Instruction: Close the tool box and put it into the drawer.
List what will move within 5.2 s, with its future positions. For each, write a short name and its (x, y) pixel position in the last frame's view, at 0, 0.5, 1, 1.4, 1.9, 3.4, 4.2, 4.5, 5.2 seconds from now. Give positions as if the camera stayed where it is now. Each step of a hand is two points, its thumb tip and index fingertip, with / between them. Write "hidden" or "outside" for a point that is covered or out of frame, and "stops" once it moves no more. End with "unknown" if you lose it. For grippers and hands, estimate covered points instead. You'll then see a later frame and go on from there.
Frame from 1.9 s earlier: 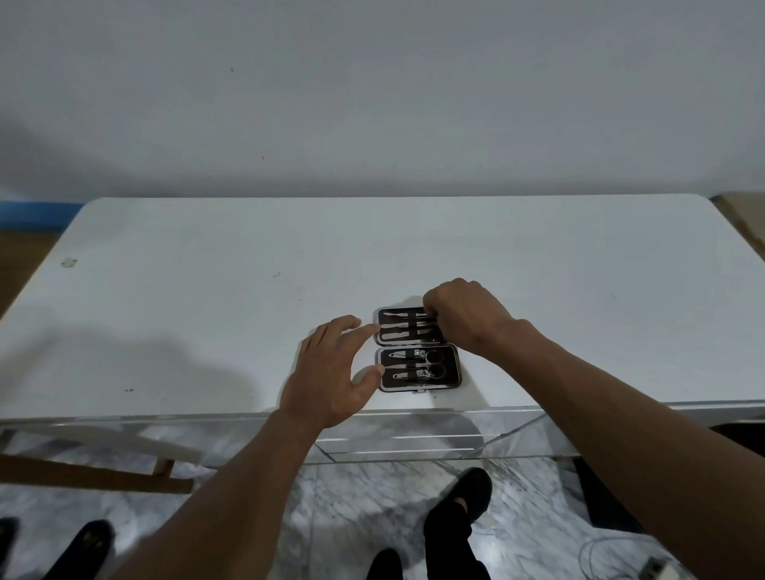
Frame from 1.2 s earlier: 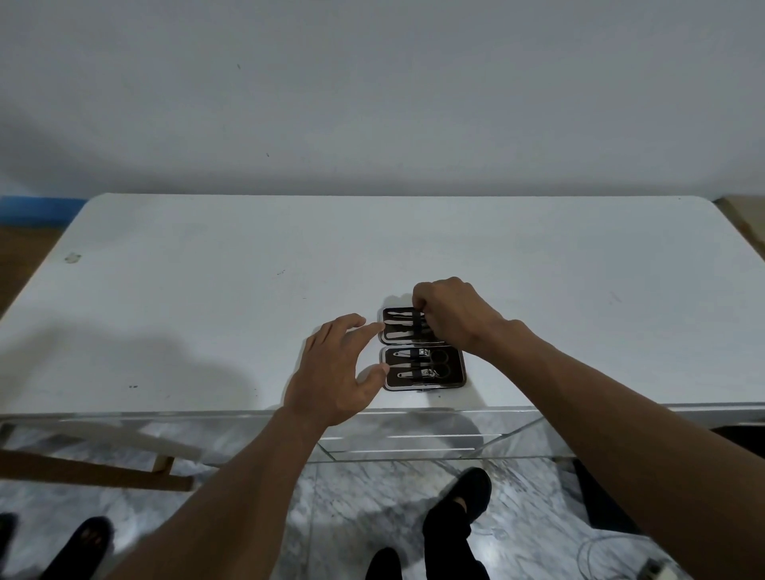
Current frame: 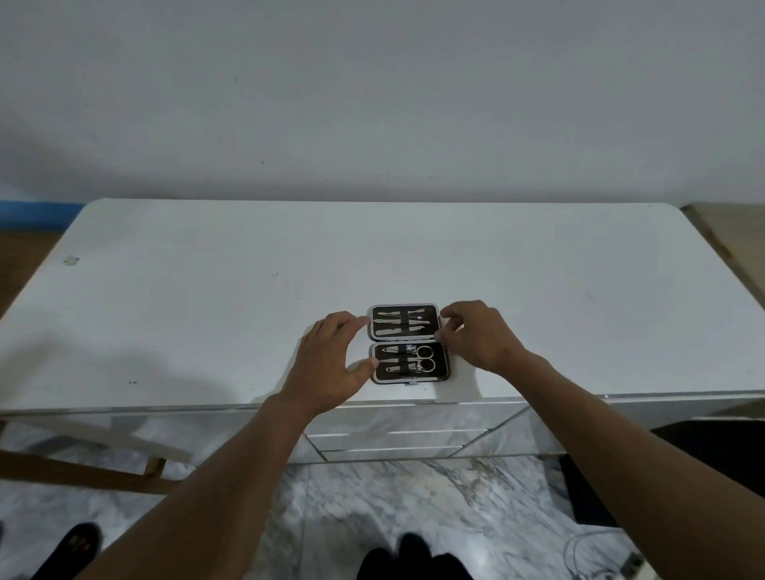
white drawer: (404, 419) (404, 419) (404, 419) (404, 419) (404, 419) (404, 419) (409, 431) (412, 449) (418, 518)
left hand: (375, 359)/(366, 320) (376, 359)/(371, 335) (376, 360)/(371, 332) (382, 353)/(373, 334) (383, 351)/(377, 339) (388, 466)/(388, 436) (367, 487)/(351, 411) (365, 540)/(350, 459) outside
right hand: (439, 331)/(441, 318) (451, 350)/(460, 351) (446, 354)/(443, 327) (447, 342)/(433, 330) (443, 347)/(441, 341) (449, 446)/(443, 426) (446, 477)/(449, 406) (454, 532)/(453, 451) outside/(473, 579)

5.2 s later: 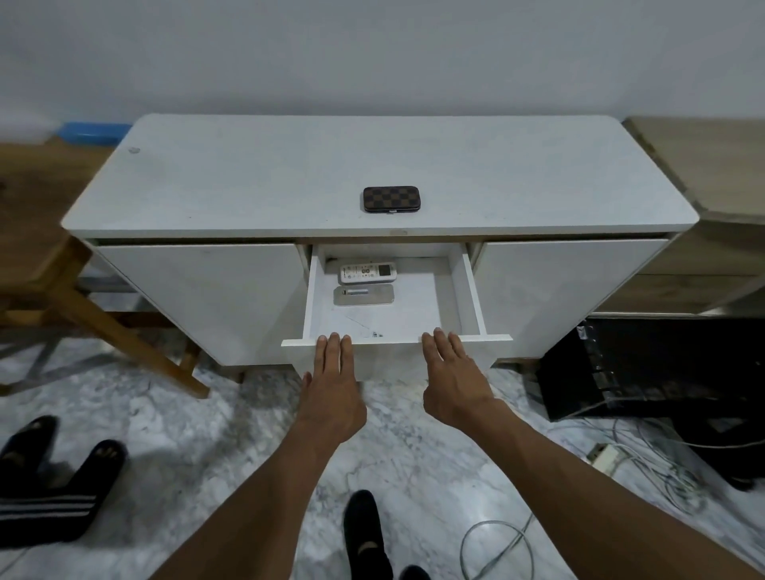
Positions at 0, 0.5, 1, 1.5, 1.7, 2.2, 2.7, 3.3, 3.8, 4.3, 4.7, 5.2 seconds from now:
checkered manicure case: (391, 199) (391, 199) (391, 199) (386, 197) (387, 200) (387, 203) (385, 202) (392, 230) (402, 288) (394, 319) (392, 323) (393, 314)
left hand: (356, 389)/(340, 334) (357, 401)/(342, 339) (348, 282)/(341, 276) (346, 207)/(338, 185) (345, 212)/(336, 204) (345, 215)/(336, 202) (344, 214)/(336, 201) (354, 234)/(336, 205) (364, 237)/(336, 208) (367, 240)/(335, 209) (367, 245)/(335, 209) (366, 248)/(336, 210)
right hand: (433, 384)/(429, 330) (433, 393)/(429, 338) (418, 281)/(424, 289) (393, 199)/(392, 187) (383, 208)/(382, 179) (383, 209)/(379, 188) (386, 207)/(378, 192) (391, 239)/(389, 221) (401, 303)/(401, 279) (398, 330)/(393, 300) (398, 335)/(397, 306) (400, 317)/(404, 296)

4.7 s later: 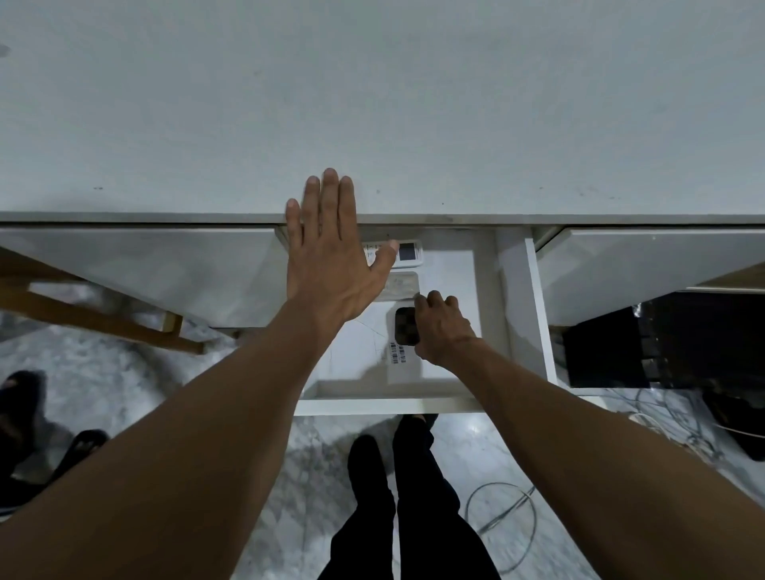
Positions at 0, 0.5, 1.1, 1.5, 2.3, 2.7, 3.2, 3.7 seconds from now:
checkered manicure case: (416, 326) (420, 324) (431, 360) (442, 386) (442, 386) hidden hidden hidden
white drawer: (418, 349) (418, 349) (418, 349) (426, 361) (424, 304) (419, 266) (419, 254) (421, 262)
left hand: (389, 239)/(337, 177) (388, 244)/(340, 178) (397, 384)/(387, 341) (392, 469)/(372, 401) (388, 379)/(372, 301) (386, 307)/(372, 231) (383, 298)/(371, 223) (379, 311)/(365, 245)
right hand: (424, 346)/(422, 303) (430, 331)/(435, 297) (457, 371)/(456, 338) (474, 473)/(483, 405) (480, 376)/(481, 299) (469, 300)/(474, 228) (463, 295)/(472, 225) (482, 291)/(488, 236)

